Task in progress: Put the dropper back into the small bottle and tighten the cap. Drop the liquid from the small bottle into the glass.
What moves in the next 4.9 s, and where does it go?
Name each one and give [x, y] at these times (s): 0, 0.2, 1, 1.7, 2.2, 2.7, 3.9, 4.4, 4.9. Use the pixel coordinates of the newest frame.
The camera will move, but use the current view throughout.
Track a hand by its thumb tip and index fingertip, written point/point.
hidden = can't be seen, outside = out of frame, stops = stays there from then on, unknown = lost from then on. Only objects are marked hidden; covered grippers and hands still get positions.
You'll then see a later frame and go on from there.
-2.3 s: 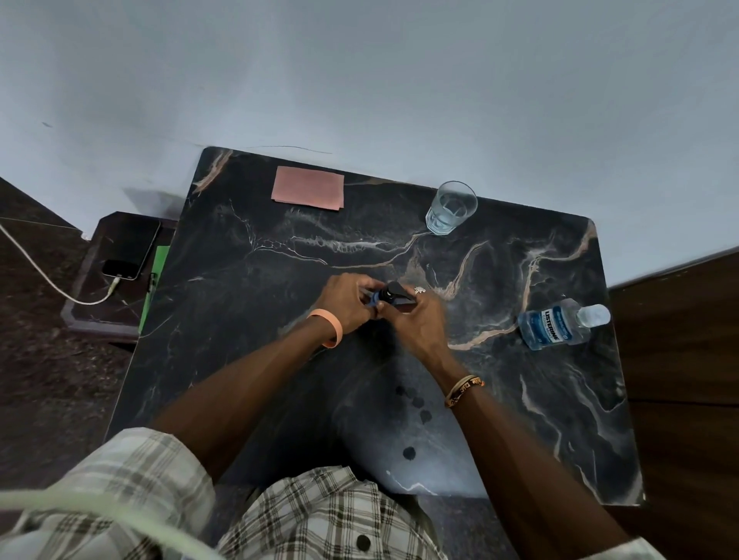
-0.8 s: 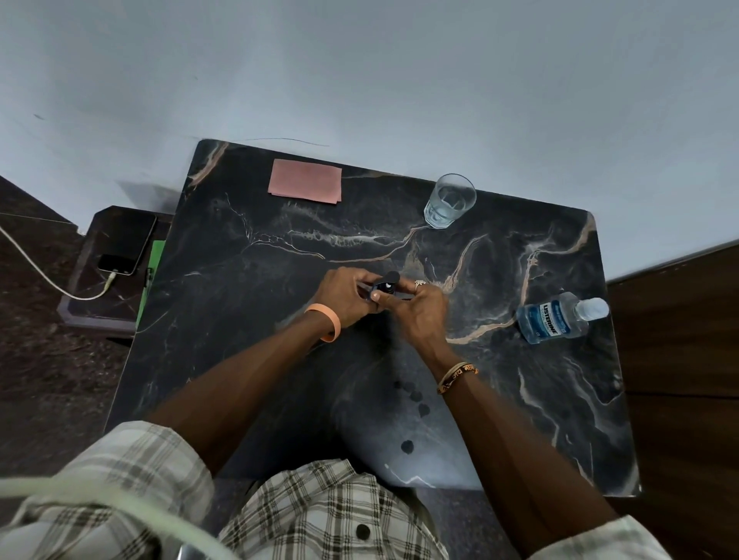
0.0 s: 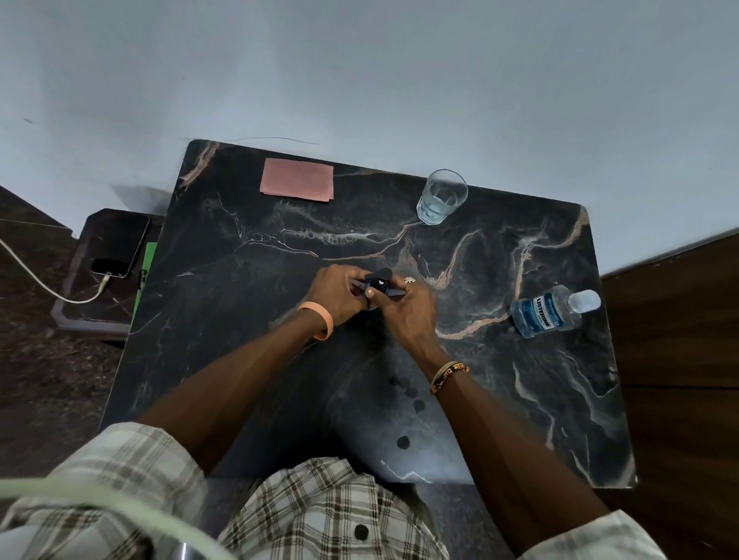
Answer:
clear drinking glass: [441, 196] [441, 196] [441, 196] [441, 196] [449, 192] [426, 176] [287, 332] [319, 339] [319, 339]
left hand: [372, 305]/[373, 288] [373, 304]/[374, 286] [373, 312]/[372, 268] [390, 219]/[381, 178] [440, 215]/[429, 186] [401, 202]/[397, 178] [277, 338]/[264, 306] [334, 379]/[324, 371] [372, 317]/[364, 283]
right hand: [369, 288]/[374, 280] [369, 289]/[377, 274] [369, 295]/[379, 277] [450, 234]/[490, 214] [429, 216]/[453, 192] [405, 202]/[427, 175] [289, 328]/[297, 289] [338, 341]/[346, 310] [384, 308]/[394, 264]

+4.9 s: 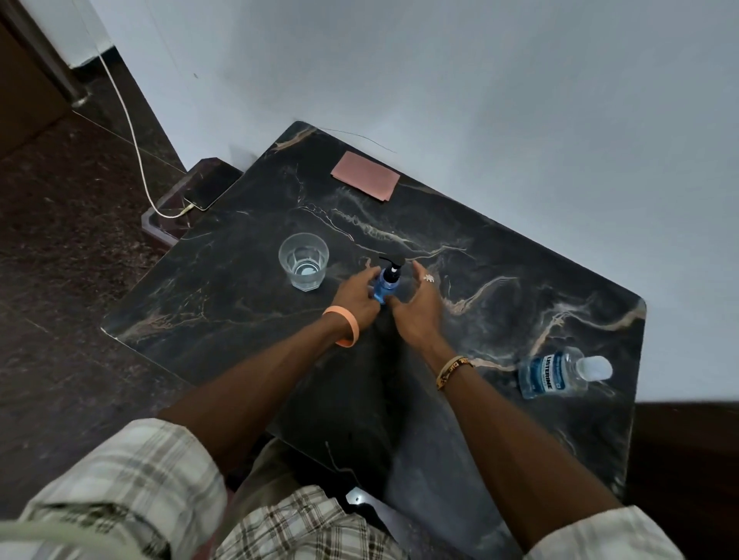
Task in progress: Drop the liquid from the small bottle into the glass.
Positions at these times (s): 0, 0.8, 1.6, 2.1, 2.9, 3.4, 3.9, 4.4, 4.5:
small blue bottle with black pump cap: [387, 283] [372, 244] [326, 273] [333, 280] [330, 278] [327, 277] [348, 302] [346, 317] [346, 317]
left hand: [374, 303]/[380, 271] [325, 254]/[333, 217] [319, 277]/[276, 237] [318, 275]/[287, 248] [317, 274]/[282, 244] [316, 275]/[280, 241] [317, 275]/[278, 240] [319, 276]/[275, 234] [314, 271]/[269, 233]
right hand: [388, 297]/[413, 263] [351, 254]/[386, 209] [310, 288]/[315, 217] [318, 299]/[317, 233] [316, 293]/[318, 231] [314, 291]/[330, 221] [321, 315]/[345, 261] [312, 332]/[359, 267] [333, 316]/[379, 261]

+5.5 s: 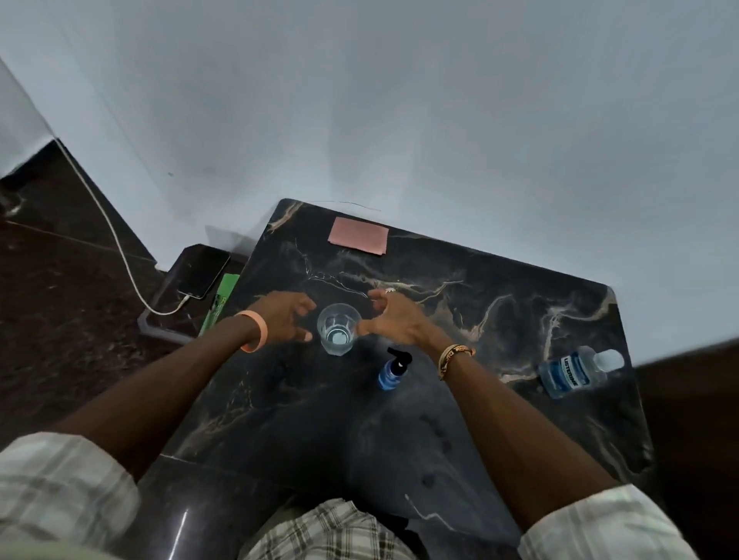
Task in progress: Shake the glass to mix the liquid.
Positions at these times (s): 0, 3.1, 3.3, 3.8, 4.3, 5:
clear drinking glass: [338, 329] [415, 281] [460, 264] [504, 255] [495, 255] [486, 257]
left hand: [311, 340]/[312, 308] [407, 303]/[413, 265] [468, 284]/[464, 252] [504, 280]/[503, 239] [495, 276]/[496, 241] [487, 278]/[487, 243]
right hand: [351, 330]/[370, 295] [402, 299]/[424, 271] [443, 283]/[466, 258] [489, 269]/[513, 249] [481, 267]/[503, 249] [474, 270]/[492, 252]

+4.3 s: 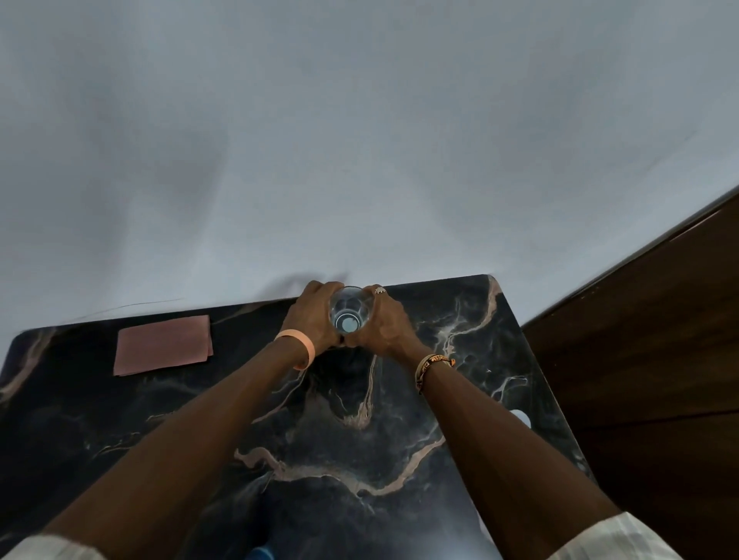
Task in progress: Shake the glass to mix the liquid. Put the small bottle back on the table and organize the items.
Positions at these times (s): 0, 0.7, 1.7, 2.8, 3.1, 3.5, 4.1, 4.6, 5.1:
small blue bottle with black pump cap: [260, 554] [260, 554] [260, 554] [260, 554] [260, 554] outside [258, 497] [254, 396] [258, 330]
left hand: [358, 342]/[345, 292] [351, 343]/[338, 294] [284, 363]/[282, 313] [198, 558]/[232, 520] outside/[245, 544] outside/[245, 546] [240, 541]/[251, 500] [244, 420]/[235, 415] [237, 343]/[246, 338]
right hand: [336, 339]/[358, 298] [330, 342]/[349, 301] [333, 374]/[370, 297] outside/[293, 524] outside/[278, 558] outside [239, 538]/[255, 496] [246, 424]/[248, 399] [265, 344]/[263, 321]

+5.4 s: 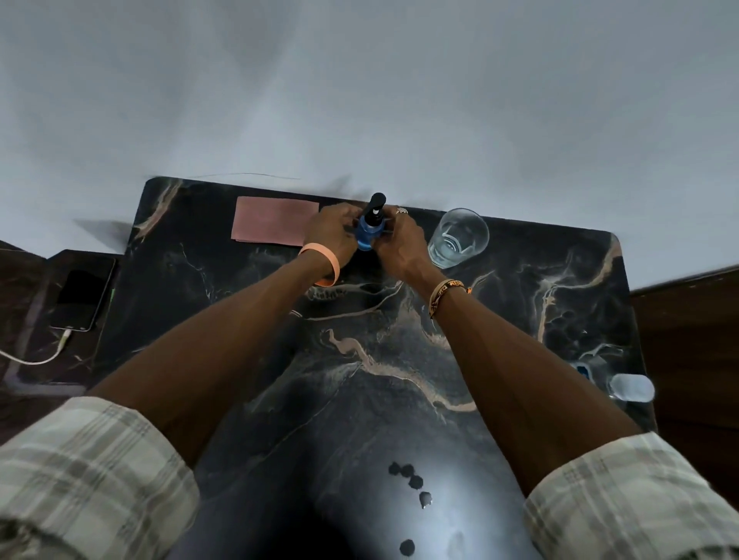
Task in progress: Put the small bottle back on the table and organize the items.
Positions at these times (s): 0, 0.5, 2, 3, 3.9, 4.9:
Listerine mouthwash bottle: [603, 378] [603, 378] [603, 378] [585, 381] [600, 279] [567, 245]
left hand: [346, 233]/[360, 223] [345, 242]/[353, 220] [521, 386]/[529, 360] [576, 413]/[564, 361] [559, 315]/[580, 277] [542, 286]/[553, 248]
right hand: [375, 242]/[374, 215] [380, 249]/[380, 217] [575, 442]/[592, 443] [574, 406]/[585, 394] [586, 301]/[594, 286] [551, 263]/[562, 248]

